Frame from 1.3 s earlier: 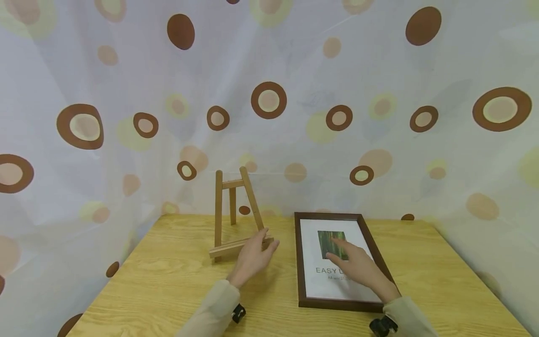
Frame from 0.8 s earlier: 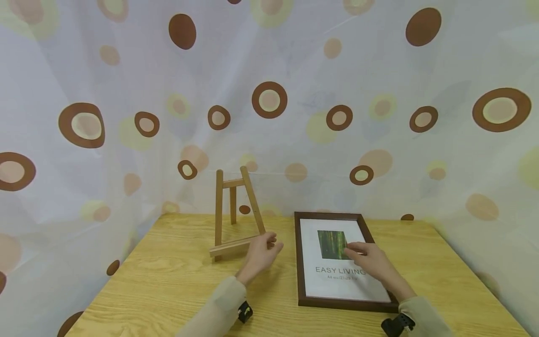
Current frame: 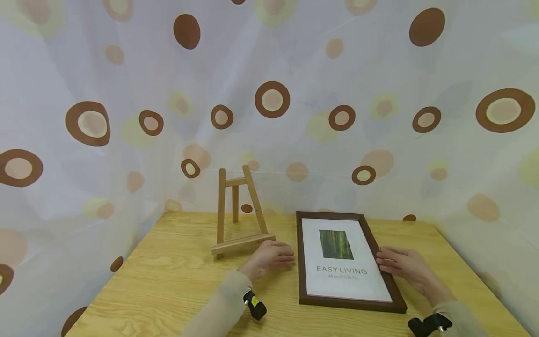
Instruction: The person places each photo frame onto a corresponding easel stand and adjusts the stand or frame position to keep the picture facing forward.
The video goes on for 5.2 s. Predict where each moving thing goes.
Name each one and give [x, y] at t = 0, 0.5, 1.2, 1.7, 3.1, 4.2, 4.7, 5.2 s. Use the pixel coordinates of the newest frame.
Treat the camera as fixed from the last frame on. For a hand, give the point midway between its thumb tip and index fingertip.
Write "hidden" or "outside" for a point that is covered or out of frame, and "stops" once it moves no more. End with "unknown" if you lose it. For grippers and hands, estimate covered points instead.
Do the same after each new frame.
brown wooden photo frame: [343, 257] [343, 257] [342, 257] [341, 256] [338, 243] [322, 224] [315, 216] [308, 210]
left hand: [297, 246] [300, 253] [301, 255] [302, 258] [299, 257] [285, 253] [278, 246] [271, 244]
right hand: [383, 245] [391, 254] [389, 263] [390, 266] [390, 266] [370, 252] [361, 245] [352, 239]

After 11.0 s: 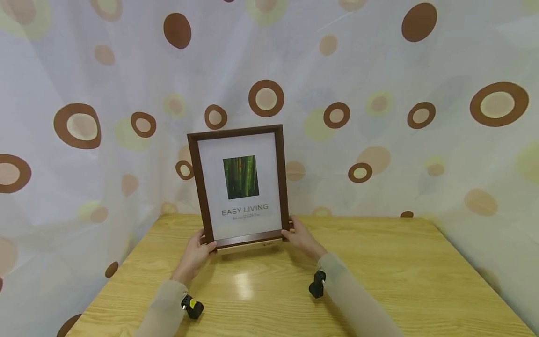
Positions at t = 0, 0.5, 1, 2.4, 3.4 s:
brown wooden photo frame: [241, 187] [252, 186] [266, 185] [285, 186] [299, 186]
small wooden easel stand: [249, 247] [259, 246] [270, 247] [286, 248] [299, 247]
left hand: [224, 232] [232, 231] [243, 229] [260, 228] [271, 226]
right hand: [289, 221] [299, 221] [312, 223] [325, 226] [338, 228]

